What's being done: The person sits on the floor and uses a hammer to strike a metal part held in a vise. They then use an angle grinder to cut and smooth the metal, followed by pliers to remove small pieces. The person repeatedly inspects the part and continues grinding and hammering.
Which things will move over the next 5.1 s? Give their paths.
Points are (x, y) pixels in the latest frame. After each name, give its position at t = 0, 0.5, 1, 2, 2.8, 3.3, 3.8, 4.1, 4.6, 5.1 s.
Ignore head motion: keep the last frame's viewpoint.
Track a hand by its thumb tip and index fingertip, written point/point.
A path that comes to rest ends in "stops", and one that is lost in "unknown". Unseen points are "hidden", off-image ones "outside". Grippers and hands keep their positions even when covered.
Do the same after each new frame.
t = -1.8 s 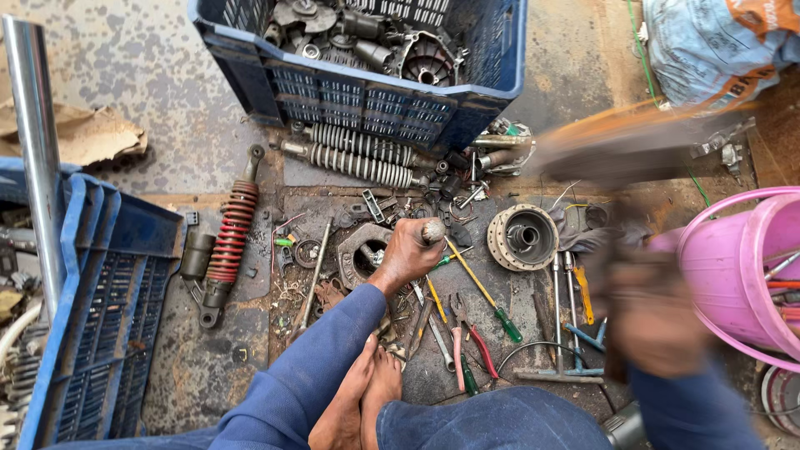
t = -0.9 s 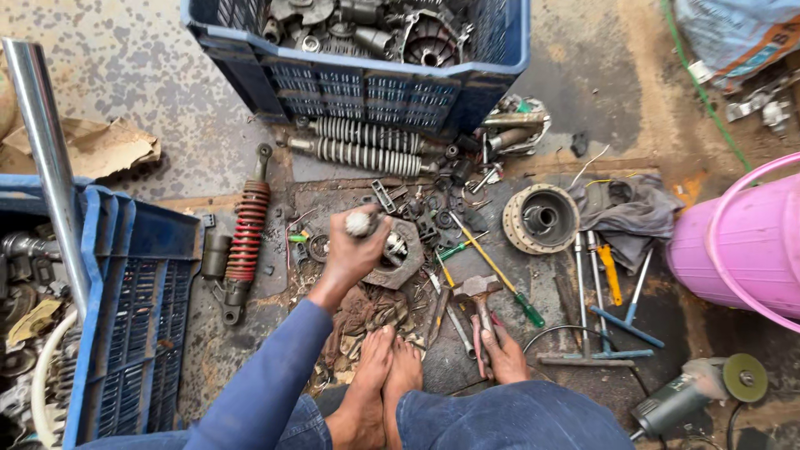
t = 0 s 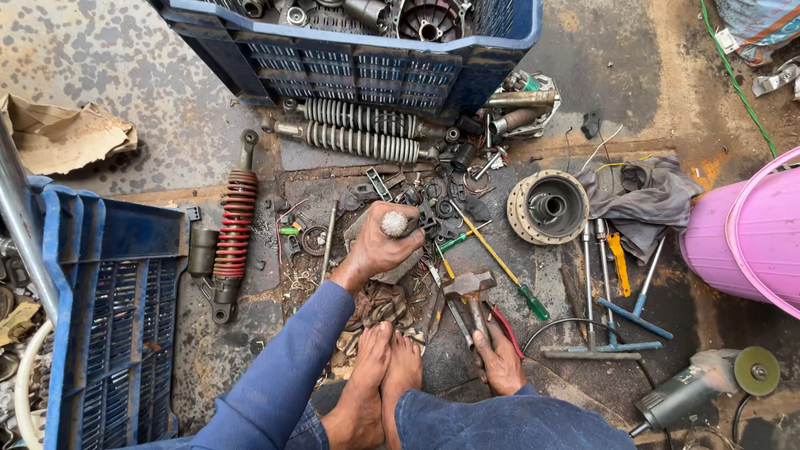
rusty short-handled hammer: (474, 302) (477, 301) (634, 258) (466, 314) (394, 359) stops
steel chisel with mushroomed head: (394, 228) (396, 228) (404, 248) (319, 265) (283, 335) (252, 402) (246, 408) (245, 401) (250, 360) (256, 358)
small silver and white metal part: (369, 266) (369, 266) (369, 266) (369, 266) (394, 291) (301, 356) (300, 365) (301, 361) (305, 344) (314, 334)
left hand: (422, 229)/(413, 215) (422, 233)/(404, 230) (435, 243)/(422, 249) (308, 234)/(295, 254) (192, 263)/(182, 302) (323, 430)/(267, 334) (293, 426)/(271, 346) (294, 429)/(276, 339) (294, 386)/(303, 319) (292, 384)/(305, 318)
right hand: (477, 332)/(472, 329) (479, 331)/(473, 334) (545, 304)/(543, 292) (457, 343)/(468, 337) (417, 306)/(388, 268) (335, 366)/(324, 296) (344, 359)/(339, 295) (347, 359)/(341, 293) (345, 360)/(326, 292) (359, 342)/(333, 280)

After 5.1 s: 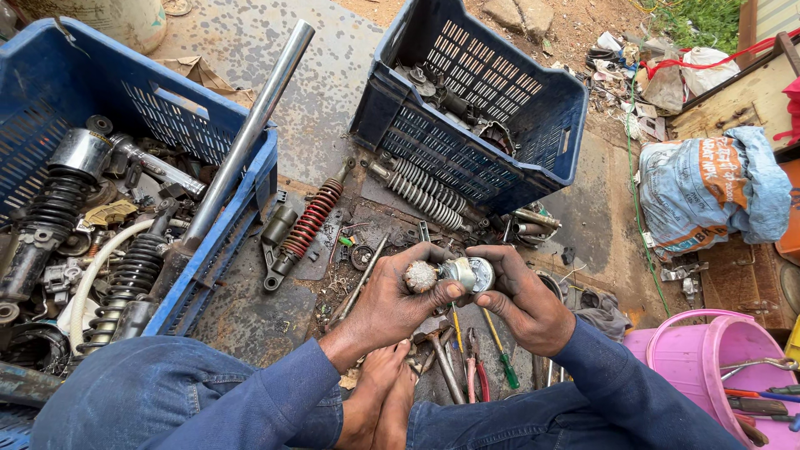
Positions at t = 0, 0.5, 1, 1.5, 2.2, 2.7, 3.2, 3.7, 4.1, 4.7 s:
left hand: (463, 291)/(456, 266) (455, 279)/(455, 256) (451, 285)/(456, 260) (461, 297)/(450, 263) (460, 305)/(454, 261) (457, 306)/(454, 262) (456, 308)/(457, 266) (447, 290)/(453, 274) (446, 288)/(450, 278) (452, 301)/(448, 275)
right hand: (478, 296)/(470, 254) (473, 299)/(471, 258) (468, 301)/(475, 251) (483, 285)/(469, 243) (477, 294)/(472, 247) (470, 304)/(469, 256) (467, 311)/(471, 261) (470, 310)/(466, 252) (473, 297)/(470, 251) (494, 269)/(466, 252)

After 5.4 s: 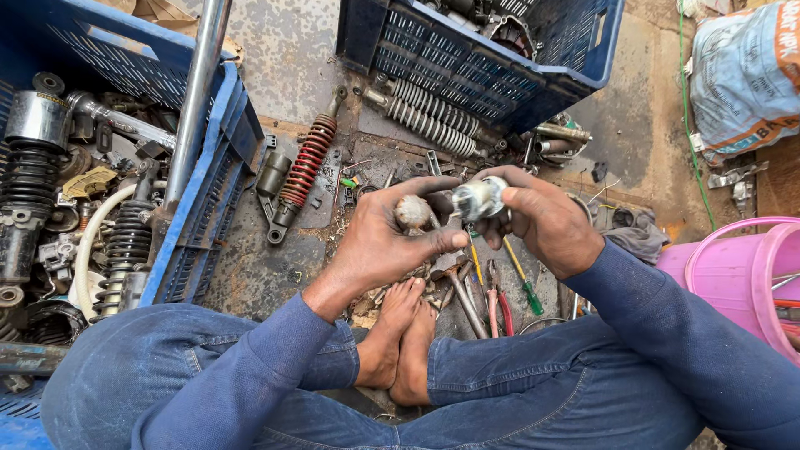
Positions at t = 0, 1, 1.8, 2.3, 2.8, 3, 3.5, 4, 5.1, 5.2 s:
rusty short-handled hammer: (460, 291) (460, 291) (460, 291) (460, 291) (460, 291) (460, 291) (460, 291) (449, 294) (511, 222) (510, 231)
steel chisel with mushroomed head: (415, 215) (416, 208) (371, 183) (391, 177) (430, 178) (434, 189) (445, 204) (458, 201) (467, 201) (468, 222)
small silver and white metal part: (478, 199) (461, 198) (430, 215) (430, 215) (435, 216) (441, 213) (427, 215) stops
left hand: (464, 243)/(455, 187) (444, 211)/(454, 200) (392, 181)/(388, 194) (405, 177)/(407, 187) (428, 166)/(431, 188) (435, 177)/(432, 199) (453, 198)/(437, 215) (466, 205)/(451, 221) (478, 226)/(477, 212) (468, 223)/(471, 212)
right hand: (509, 191)/(474, 185) (479, 206)/(463, 181) (439, 217)/(439, 207) (438, 222)/(432, 206) (432, 233)/(434, 206) (433, 231)/(435, 205) (446, 241)/(456, 221) (442, 327)/(448, 327) (538, 264)/(534, 246) (534, 260)/(535, 241)

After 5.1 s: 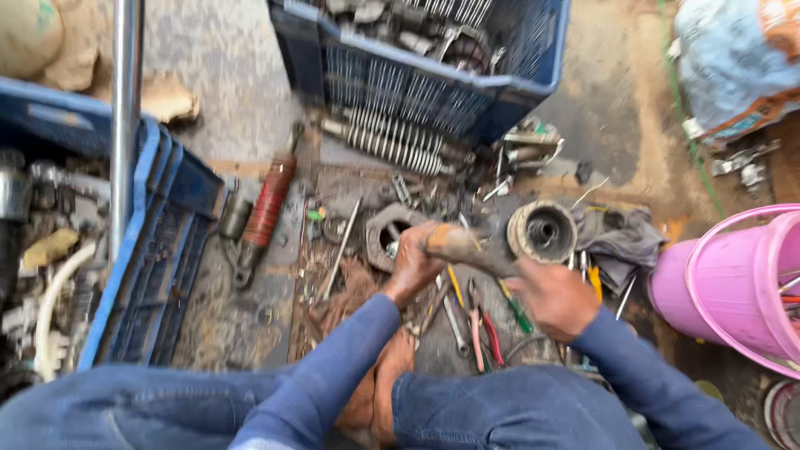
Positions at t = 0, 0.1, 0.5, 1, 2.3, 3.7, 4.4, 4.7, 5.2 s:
rusty short-handled hammer: (481, 256) (482, 264) (523, 258) (588, 258) (483, 234) hidden (484, 313) stops
steel chisel with mushroomed head: (422, 246) (430, 264) (396, 217) (415, 244) (436, 225) (340, 240) stops
left hand: (456, 258)/(453, 245) (448, 254)/(450, 243) (424, 215)/(411, 211) (439, 236)/(430, 242) (458, 235)/(453, 213) outside/(709, 420) (473, 360)/(479, 325) (593, 444)/(587, 408) outside
right hand: (522, 294)/(517, 273) (519, 288)/(519, 267) (544, 292)/(535, 307) (597, 298)/(556, 288) (507, 276)/(515, 265) (656, 59)/(650, 55) outside outside outside

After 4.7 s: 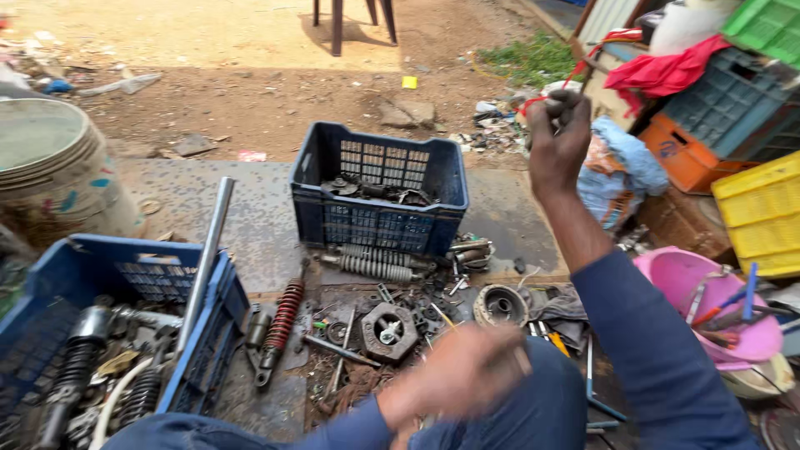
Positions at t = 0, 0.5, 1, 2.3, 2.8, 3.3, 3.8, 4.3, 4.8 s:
small silver and white metal part: (390, 333) (390, 333) hidden (406, 324) (365, 303) (366, 313) (358, 312) (364, 319) (367, 310)
left hand: (478, 353)/(473, 338) (249, 140)/(229, 143) (350, 264)/(335, 254) (407, 312)/(401, 302) (363, 285)/(366, 287) (352, 298)/(353, 296) (349, 308)/(349, 272) (350, 309)/(354, 281) (359, 299)/(349, 282)
right hand: (535, 99)/(549, 98) outside (378, 416)/(376, 378) (419, 318)/(407, 299) (381, 292)/(381, 284) (362, 294)/(360, 298) (350, 268)/(364, 288) (359, 264)/(367, 286) (359, 269)/(361, 297)

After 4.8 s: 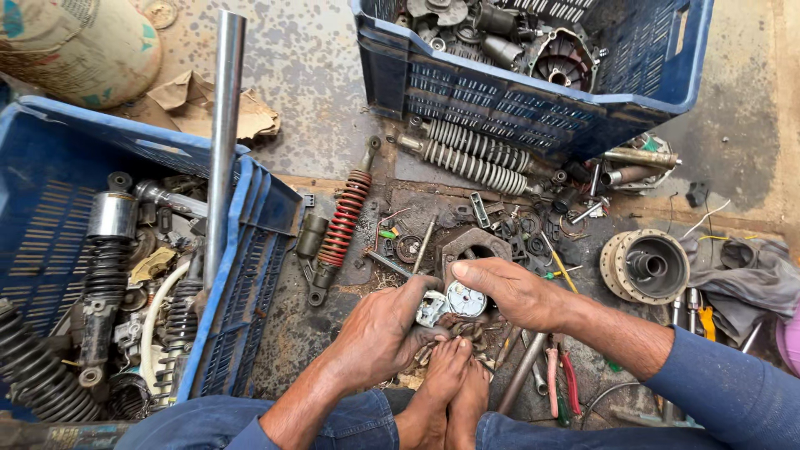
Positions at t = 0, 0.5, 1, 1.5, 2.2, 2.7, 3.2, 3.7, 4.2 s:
small silver and white metal part: (451, 302) (454, 304) (455, 303) (440, 291) (434, 286) (441, 293) (447, 294) (447, 301) (445, 301)
left hand: (448, 335)/(435, 290) (451, 344)/(440, 292) (448, 346)/(431, 300) (442, 319)/(431, 286) (399, 283)/(435, 312) (450, 334)/(422, 290) (450, 344)/(425, 292) (450, 345)/(425, 294) (448, 338)/(420, 288)
right hand: (457, 269)/(449, 304) (473, 274)/(455, 290) (474, 269)/(452, 293) (475, 268)/(453, 286) (470, 275)/(461, 292) (463, 298)/(448, 284) (460, 318)/(437, 267) (465, 324)/(439, 272) (457, 321)/(439, 274)

